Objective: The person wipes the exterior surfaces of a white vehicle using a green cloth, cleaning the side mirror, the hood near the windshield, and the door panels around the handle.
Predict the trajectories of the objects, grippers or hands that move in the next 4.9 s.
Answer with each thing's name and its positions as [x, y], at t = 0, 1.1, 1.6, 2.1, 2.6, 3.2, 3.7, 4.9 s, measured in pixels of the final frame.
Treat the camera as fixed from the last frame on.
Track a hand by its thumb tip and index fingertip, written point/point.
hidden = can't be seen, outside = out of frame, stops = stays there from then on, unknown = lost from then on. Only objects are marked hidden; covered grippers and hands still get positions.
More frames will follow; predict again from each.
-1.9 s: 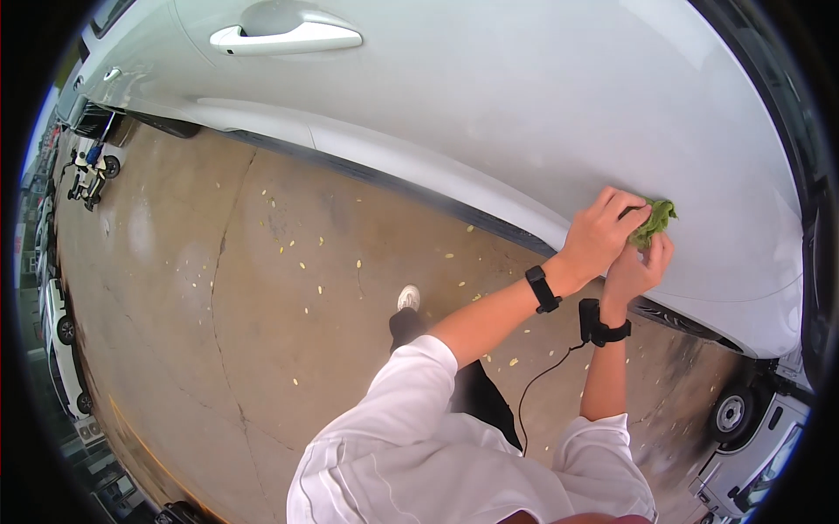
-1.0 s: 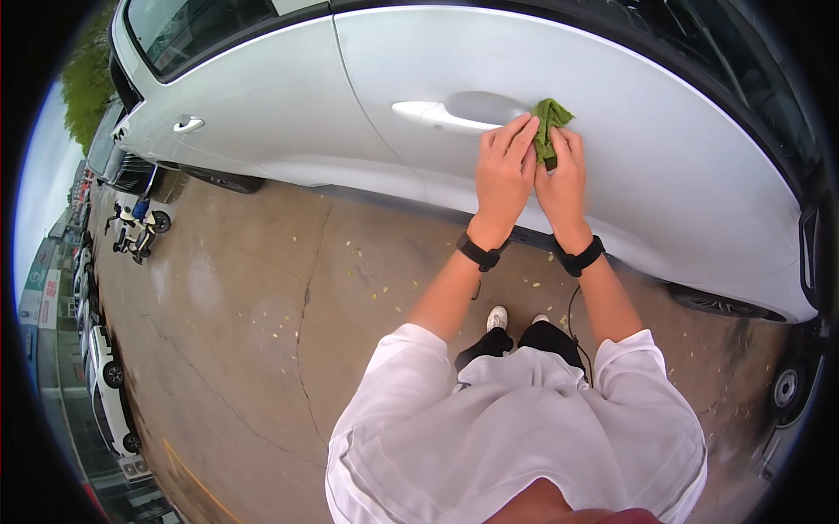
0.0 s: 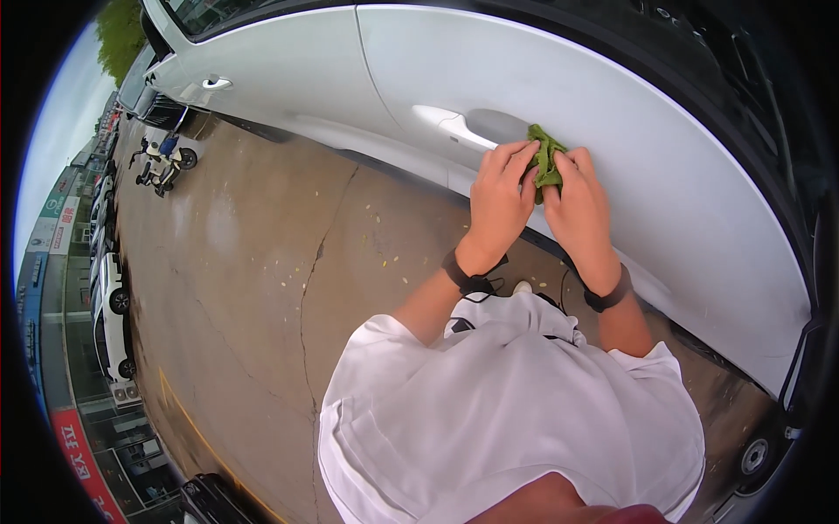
green cloth: [545, 159] [536, 138] [410, 101] [432, 91] [461, 101] [452, 101] [416, 37] [525, 24]
left hand: [531, 169]/[538, 144] [519, 143]/[528, 122] [392, 102]/[389, 87] [410, 87]/[405, 77] [440, 89]/[435, 79] [442, 113]/[434, 90] [406, 52]/[400, 18] [502, 25]/outside
right hand: [553, 180]/[555, 159] [539, 160]/[548, 136] [290, 183]/[294, 161] [248, 318]/[278, 297] [390, 465]/[408, 419] [454, 131]/[460, 92] [431, 65]/[426, 28] [524, 46]/[545, 19]

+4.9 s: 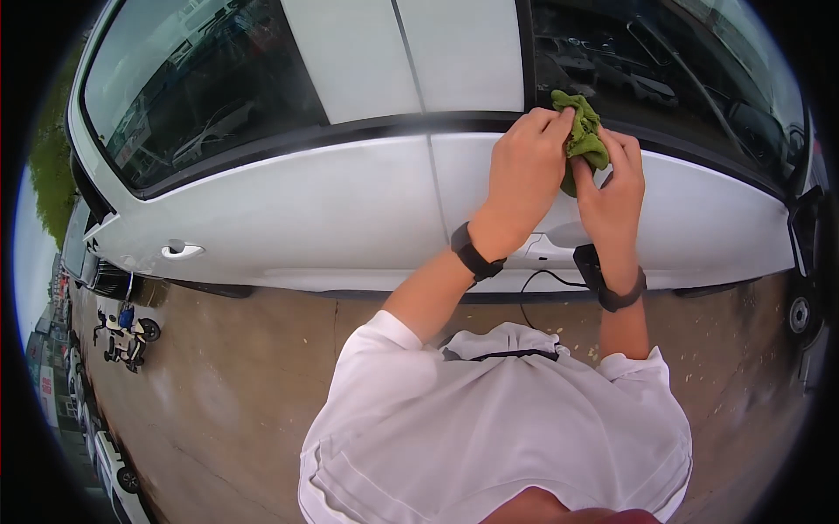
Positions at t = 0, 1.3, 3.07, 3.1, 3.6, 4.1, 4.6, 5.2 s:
green cloth: [581, 134] outside [509, 137] [503, 143] [299, 166] [366, 229] [488, 219] [417, 208]
left hand: [559, 137]/[571, 109] outside [477, 150]/[490, 116] [472, 152]/[486, 119] [290, 185]/[288, 151] [353, 241]/[353, 208] [458, 235]/[478, 203] [395, 222]/[405, 188]
right hand: [580, 155]/[594, 125] outside [532, 163]/[500, 109] [527, 165]/[496, 111] [326, 176]/[291, 147] [392, 241]/[361, 212] [497, 235]/[490, 203] [443, 224]/[422, 193]

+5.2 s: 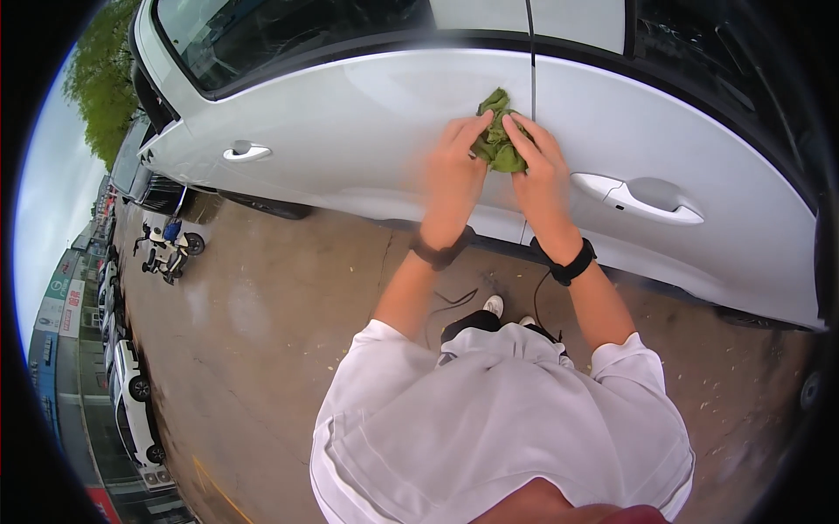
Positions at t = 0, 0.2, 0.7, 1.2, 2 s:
green cloth: [499, 134] [578, 134] [462, 93] [450, 160] [344, 64]
left hand: [474, 146]/[490, 113] [547, 140]/[571, 110] [445, 113]/[458, 78] [433, 166]/[443, 140] [335, 80]/[335, 53]
right hand: [522, 156]/[507, 119] [587, 159]/[583, 115] [493, 118]/[457, 71] [472, 176]/[450, 142] [366, 77]/[339, 50]

